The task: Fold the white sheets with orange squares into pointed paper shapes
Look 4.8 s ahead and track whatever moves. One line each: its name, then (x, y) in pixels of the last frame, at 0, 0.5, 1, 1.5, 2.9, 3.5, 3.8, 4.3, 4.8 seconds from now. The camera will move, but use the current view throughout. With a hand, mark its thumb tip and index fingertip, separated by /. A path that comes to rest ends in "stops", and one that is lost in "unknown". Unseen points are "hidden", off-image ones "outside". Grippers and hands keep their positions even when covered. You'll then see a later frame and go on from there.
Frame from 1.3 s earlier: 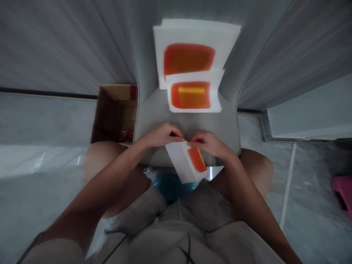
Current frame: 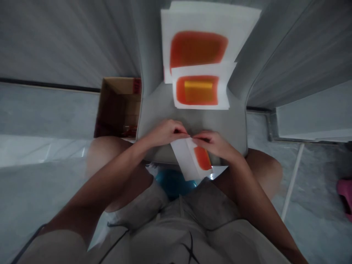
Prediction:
folded white paper with orange patch: (192, 158) (189, 143) (186, 150) stops
left hand: (189, 136)/(187, 138) (185, 123)/(183, 117) (183, 127)/(187, 125) (186, 135)/(189, 134) (185, 145)/(192, 133) (185, 144)/(190, 135) stops
right hand: (193, 139)/(192, 143) (201, 126)/(197, 127) (197, 133)/(192, 128) (197, 132)/(192, 128) (196, 132)/(193, 128) (197, 132)/(193, 128) (196, 132)/(193, 128) (196, 132)/(193, 127) (195, 133)/(191, 125)

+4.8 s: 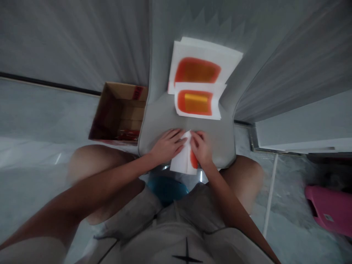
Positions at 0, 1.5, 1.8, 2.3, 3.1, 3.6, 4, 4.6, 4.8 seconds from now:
left hand: (183, 145)/(187, 139) (182, 148)/(187, 139) (180, 149)/(184, 140) (178, 136)/(179, 133) (187, 133)/(183, 133) (187, 135)/(183, 136) (188, 137)/(184, 135) (188, 133)/(187, 133) (188, 131)/(186, 132)
right hand: (193, 138)/(189, 131) (188, 138)/(188, 130) (189, 138)/(189, 130) (188, 139)/(189, 130) (191, 133)/(194, 132) (195, 133)/(195, 132) (195, 139)/(197, 140) (192, 137)/(194, 137) (191, 133)/(191, 134)

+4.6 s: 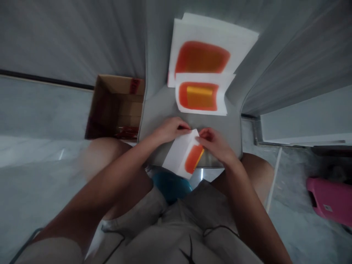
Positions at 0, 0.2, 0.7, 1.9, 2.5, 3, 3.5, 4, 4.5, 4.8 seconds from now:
folded white paper with orange patch: (184, 154) (191, 150) (191, 141) (189, 142) (193, 139) (196, 139) (195, 138) (194, 139) (196, 148) (198, 145)
left hand: (191, 131)/(190, 131) (191, 129)/(189, 131) (195, 119)/(190, 124) (193, 118)/(187, 122) (196, 118)/(189, 126) (193, 121)/(185, 129) (188, 121)/(183, 126) (188, 122)/(180, 127) (194, 126)/(190, 126) (198, 122)/(192, 124)
right hand: (196, 136)/(198, 136) (195, 132)/(195, 132) (193, 123)/(196, 127) (192, 123)/(195, 127) (194, 120)/(195, 124) (195, 121)/(196, 125) (196, 119)/(196, 122) (195, 120)/(195, 123) (192, 130)/(193, 134) (216, 119)/(212, 118)

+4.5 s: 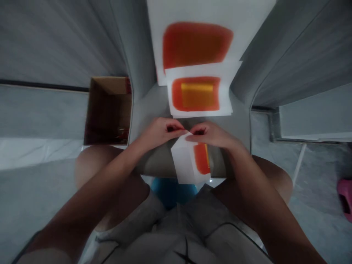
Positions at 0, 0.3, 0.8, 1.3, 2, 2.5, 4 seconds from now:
folded white paper with orange patch: (191, 158) (194, 154) (173, 152) (179, 163) (194, 149) (197, 150) (198, 153)
left hand: (188, 132)/(185, 131) (193, 128)/(187, 129) (142, 148)/(145, 147) (152, 172)/(147, 167) (192, 184)/(184, 189) (198, 155)/(203, 143) (192, 144)/(199, 130)
right hand: (185, 138)/(188, 141) (215, 124)/(211, 121) (219, 196)/(210, 184) (199, 190)/(189, 183) (208, 141)/(205, 135) (207, 135)/(202, 126) (203, 139)/(196, 133)

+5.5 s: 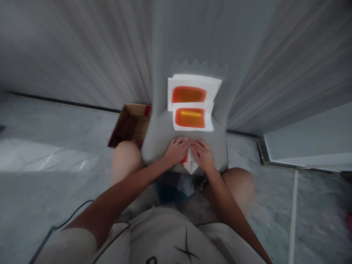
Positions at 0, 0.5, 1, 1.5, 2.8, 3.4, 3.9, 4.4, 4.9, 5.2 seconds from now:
folded white paper with orange patch: (190, 156) (192, 156) (193, 156) (190, 155) (183, 152) stops
left hand: (187, 149)/(193, 141) (187, 149)/(193, 142) (187, 149)/(192, 141) (181, 141)/(179, 139) (177, 139)/(179, 138) (178, 145)/(182, 145) (179, 140)/(180, 136) (178, 135)/(180, 135) (180, 141)/(184, 141) (181, 143)/(184, 143)
right hand: (193, 148)/(189, 144) (197, 155)/(194, 146) (200, 155)/(196, 149) (190, 141)/(193, 141) (187, 142)/(188, 140) (187, 145)/(186, 144) (186, 143)/(184, 142) (185, 142)/(182, 138) (186, 140)/(184, 133) (188, 141)/(185, 131)

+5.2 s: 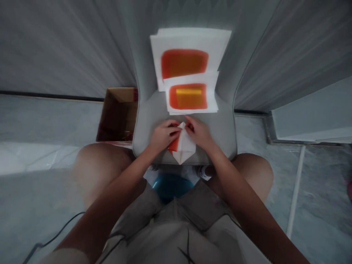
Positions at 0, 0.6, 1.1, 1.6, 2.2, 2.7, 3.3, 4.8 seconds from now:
left hand: (179, 130)/(182, 131) (177, 120)/(182, 120) (182, 127)/(181, 127) (181, 129)/(180, 128) (175, 128)/(176, 123) (174, 123)/(174, 124) (172, 123)/(175, 122) (178, 129)/(182, 129)
right hand: (187, 127)/(182, 116) (186, 126)/(181, 118) (188, 127)/(182, 118) (187, 131)/(189, 130) (186, 130)/(184, 128) (185, 132)/(181, 128) (183, 124)/(181, 122) (184, 123)/(181, 119)

